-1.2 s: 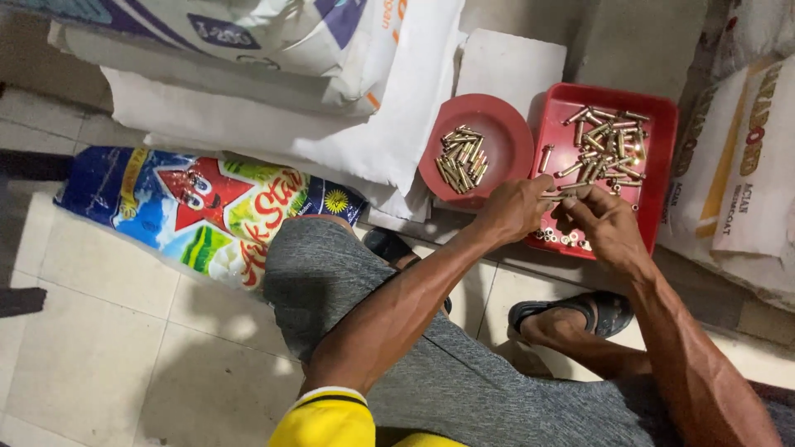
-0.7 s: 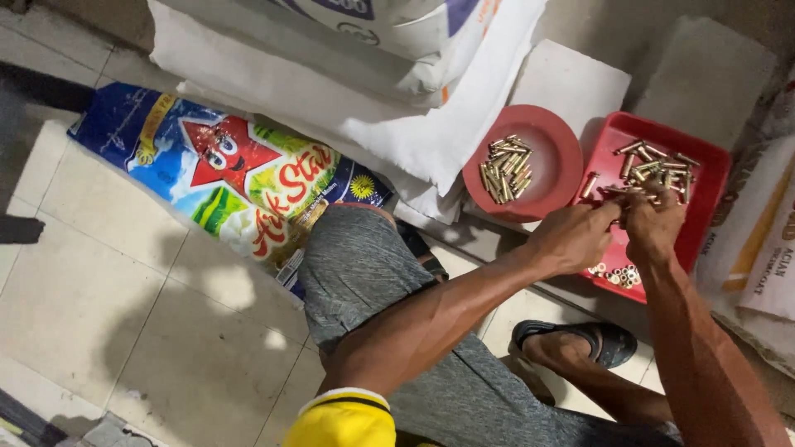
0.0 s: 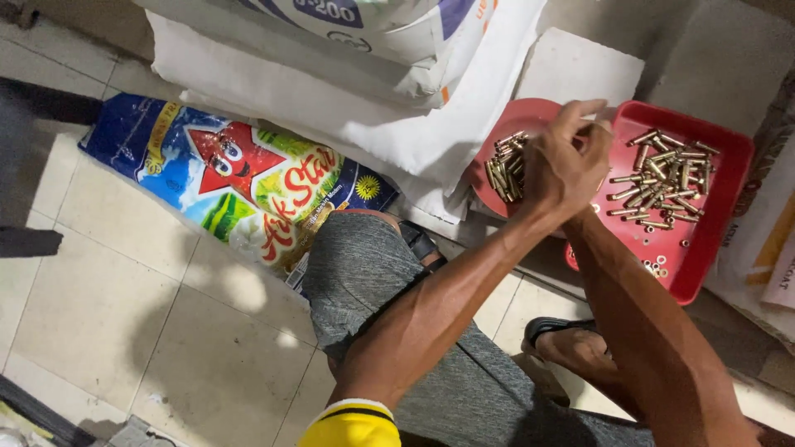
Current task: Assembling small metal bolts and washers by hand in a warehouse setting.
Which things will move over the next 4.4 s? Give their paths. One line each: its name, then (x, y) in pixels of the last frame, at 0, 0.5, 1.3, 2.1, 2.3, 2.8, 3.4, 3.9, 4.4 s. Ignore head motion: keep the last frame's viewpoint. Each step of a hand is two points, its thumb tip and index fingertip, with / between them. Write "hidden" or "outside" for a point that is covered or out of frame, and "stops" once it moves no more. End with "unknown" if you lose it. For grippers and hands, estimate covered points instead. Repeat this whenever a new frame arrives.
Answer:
brass-colored anchor bolt: hidden (633, 187) (620, 220) (603, 207) (615, 208) (602, 211) (607, 219) (623, 232) (625, 239)
small metal washer: hidden hidden hidden hidden hidden hidden hidden (656, 232) (643, 244)
left hand: (604, 134)/(609, 111) (632, 196)/(628, 187) (617, 227)/(618, 222) (605, 216)/(597, 209) (614, 219)/(609, 212) (598, 222)/(594, 217) (602, 229)/(596, 221) (615, 242)/(611, 230) (611, 244)/(614, 238)
right hand: (575, 167)/(571, 160) (646, 221)/(652, 213) (649, 229)/(641, 238) (602, 257)/(602, 243) (642, 246)/(638, 238) (602, 256)/(599, 249) (609, 252)/(613, 246) (654, 239)/(664, 225) (641, 246)/(649, 230)

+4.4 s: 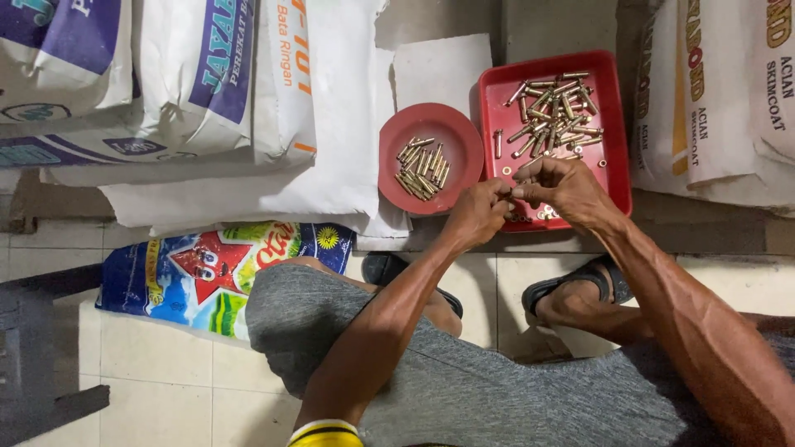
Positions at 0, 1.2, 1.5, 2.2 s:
small metal washer: (519, 190) (527, 183) (533, 179) (517, 174)
right hand: (517, 193)/(518, 176) (524, 181)/(526, 172) (534, 167)/(543, 190) (527, 174)/(522, 158)

